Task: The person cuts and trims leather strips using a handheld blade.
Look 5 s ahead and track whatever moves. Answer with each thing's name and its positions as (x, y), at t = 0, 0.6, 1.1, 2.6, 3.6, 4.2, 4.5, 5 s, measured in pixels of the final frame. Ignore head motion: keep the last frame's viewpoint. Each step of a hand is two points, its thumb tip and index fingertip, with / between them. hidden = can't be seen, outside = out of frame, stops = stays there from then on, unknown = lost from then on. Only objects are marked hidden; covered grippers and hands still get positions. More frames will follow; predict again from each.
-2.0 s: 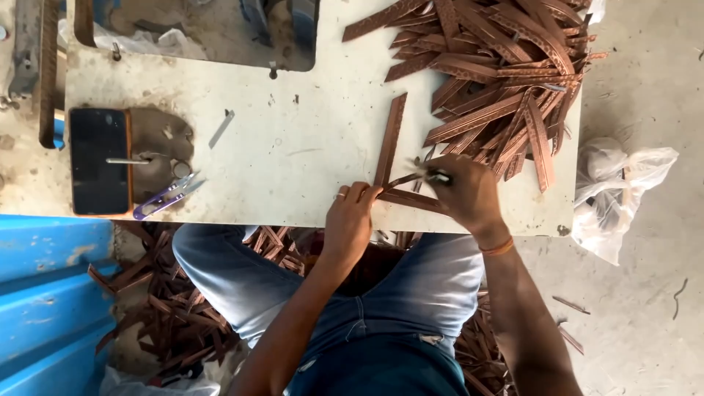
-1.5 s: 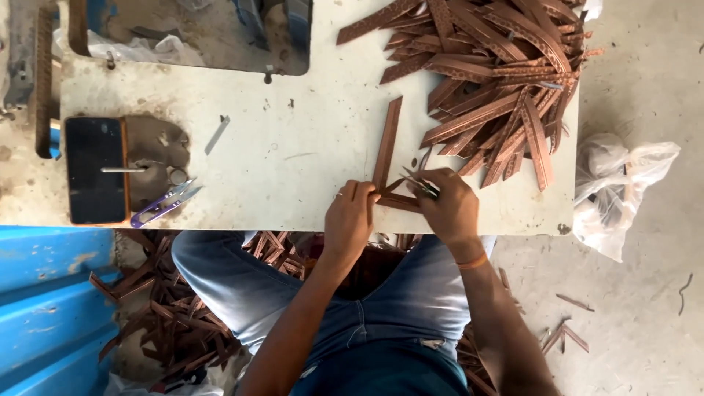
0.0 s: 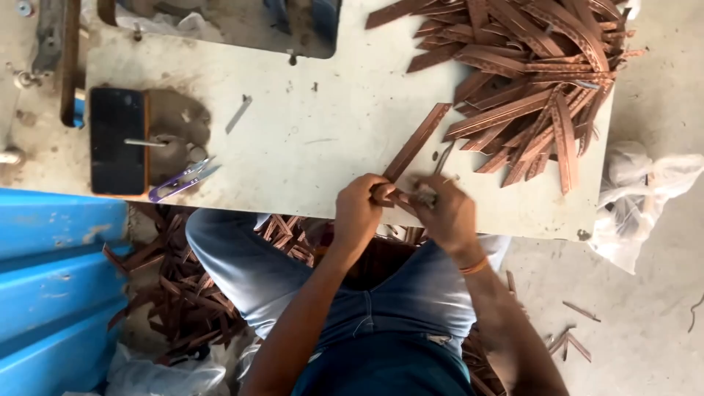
dark-handled thread snips: (418, 198) (414, 196) (407, 194) (403, 195) (396, 193) (408, 195) (411, 193) (398, 192)
left hand: (392, 184)/(391, 186) (386, 186)/(387, 186) (386, 186)/(385, 187) (385, 187)/(384, 187) (375, 192)/(373, 190) (365, 192)/(361, 191) stops
right hand: (408, 196)/(414, 177) (418, 201)/(416, 189) (412, 198)/(409, 189) (412, 192)/(408, 189) (401, 196)/(405, 186) (394, 196)/(409, 191) (405, 198)/(411, 182) (401, 189)/(401, 188)

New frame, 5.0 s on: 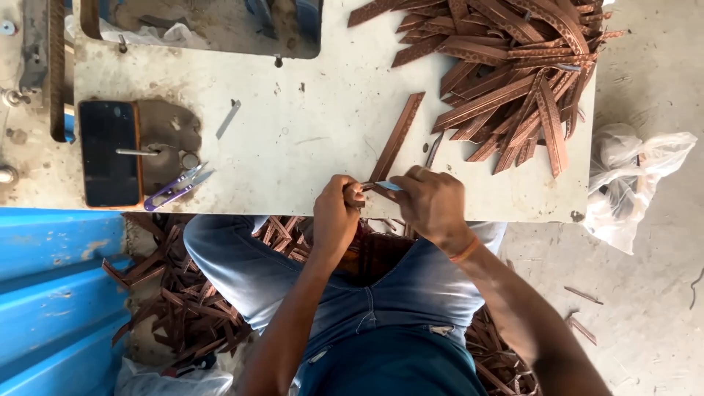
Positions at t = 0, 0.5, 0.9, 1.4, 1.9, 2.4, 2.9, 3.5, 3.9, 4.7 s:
dark-handled thread snips: (391, 187) (432, 197) (302, 253) (531, 152) (394, 146) (407, 183) (377, 170) (386, 153) (388, 178) (369, 176)
V-shaped brown leather strap: (388, 156) (422, 166) (245, 289) hidden hidden hidden hidden hidden hidden hidden
V-shaped brown leather strap: hidden hidden hidden (481, 128) (345, 155) (345, 138) (349, 133) (356, 144) (353, 142) (368, 145)
left hand: (357, 186)/(356, 187) (276, 221)/(276, 212) (347, 234)/(340, 228) (376, 258)/(377, 252) (382, 239)/(383, 230) (335, 168)/(334, 167) (343, 179)/(348, 162) (363, 183)/(346, 168) (352, 173)/(348, 170) (352, 176)/(350, 174)
right hand: (393, 184)/(393, 183) (420, 200)/(427, 191) (317, 259)/(306, 227) (530, 145)/(523, 135) (388, 138)/(385, 135) (397, 175)/(400, 152) (385, 177)/(383, 160) (377, 165)/(388, 150) (368, 174)/(375, 154) (379, 176)/(375, 170)

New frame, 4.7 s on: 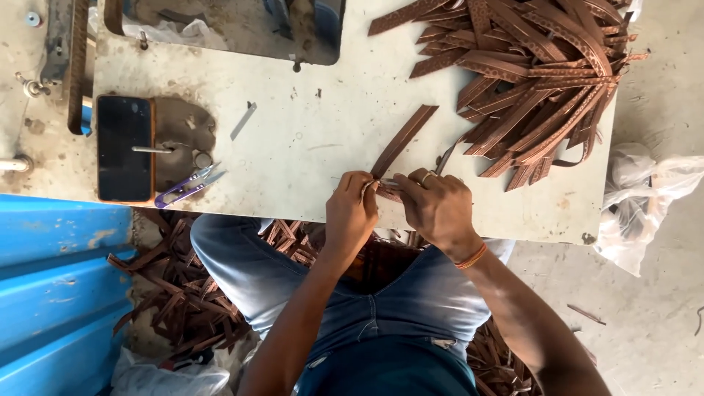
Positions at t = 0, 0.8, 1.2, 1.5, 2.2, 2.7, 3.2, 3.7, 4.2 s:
dark-handled thread snips: (391, 185) (394, 187) (390, 187) (388, 185) (387, 183) (413, 192) (402, 196) stops
right hand: (401, 186)/(397, 179) (399, 189)/(397, 184) (400, 193)/(396, 184) (408, 189)/(399, 186) (404, 194)/(400, 188) (397, 201)/(410, 195) (404, 200)/(405, 183) (404, 194)/(399, 192) (398, 201)/(409, 193)

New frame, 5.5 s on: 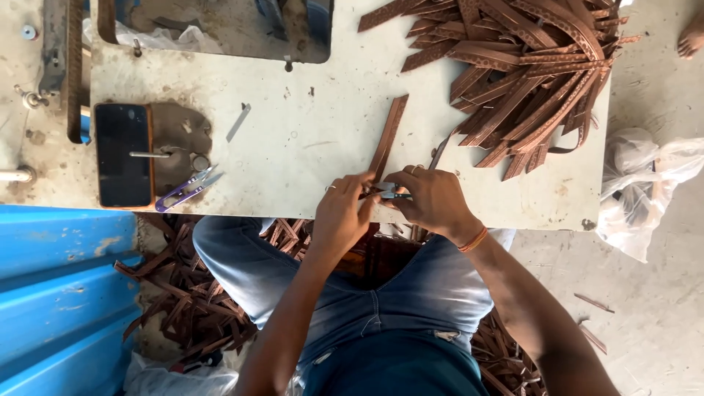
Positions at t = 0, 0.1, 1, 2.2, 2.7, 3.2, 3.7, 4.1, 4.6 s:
dark-handled thread snips: (391, 192) (390, 193) (400, 186) (380, 197) (389, 196) (380, 209) (459, 161) (523, 122) (604, 72)
V-shaped brown leather strap: (382, 154) (380, 156) (386, 161) (368, 164) (376, 164) (395, 175) hidden hidden hidden
left hand: (371, 197)/(366, 183) (365, 196)/(363, 186) (360, 199)/(362, 194) (348, 196)/(352, 192) (344, 196)/(347, 192) (324, 204)/(327, 195) (328, 229)/(331, 233) (340, 226)/(337, 220) (349, 226)/(347, 230)
right hand: (382, 204)/(389, 186) (386, 205)/(390, 182) (395, 192)/(398, 189) (378, 204)/(374, 190) (383, 202)/(388, 191) (389, 212)/(393, 201) (300, 235)/(313, 231) (449, 207)/(444, 195) (581, 78)/(604, 58)

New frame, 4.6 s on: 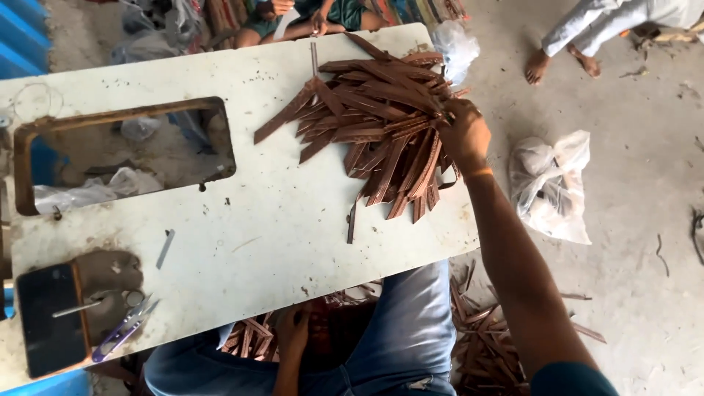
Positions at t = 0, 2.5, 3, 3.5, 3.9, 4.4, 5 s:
dark-handled thread snips: (444, 112) (287, 278) (300, 276) (313, 274) (325, 273) (299, 269) (299, 269)
V-shaped brown leather strap: hidden (265, 238) (269, 239) (272, 240) (288, 240) stops
right hand: (432, 121)/(440, 103) (298, 284)/(291, 269) (547, 196)/(559, 191) (418, 217)/(417, 202) (315, 277)/(312, 255) (304, 272)/(299, 263) (309, 271)/(304, 264)

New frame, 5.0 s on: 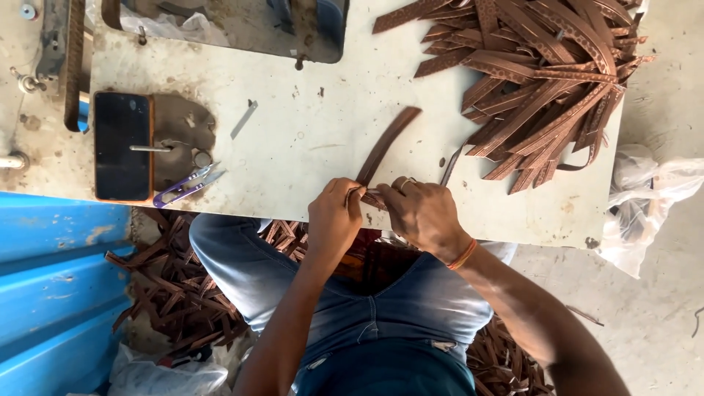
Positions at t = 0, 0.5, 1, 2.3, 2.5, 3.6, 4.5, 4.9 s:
dark-handled thread snips: (375, 191) (374, 193) (381, 191) (374, 189) (371, 189) (384, 196) (407, 197) (402, 200)
left hand: (361, 188)/(358, 190) (364, 187)/(361, 189) (364, 190)/(357, 189) (366, 194)/(356, 191) (366, 197)/(356, 193) (361, 194)/(351, 200) (362, 194)/(351, 200) (354, 193)/(345, 200)
right hand: (385, 198)/(381, 189) (392, 199)/(384, 184) (389, 197)/(387, 184) (378, 195)/(381, 186) (375, 192)/(382, 188) (388, 203)/(389, 190) (388, 201)/(395, 181) (393, 200)/(401, 184)

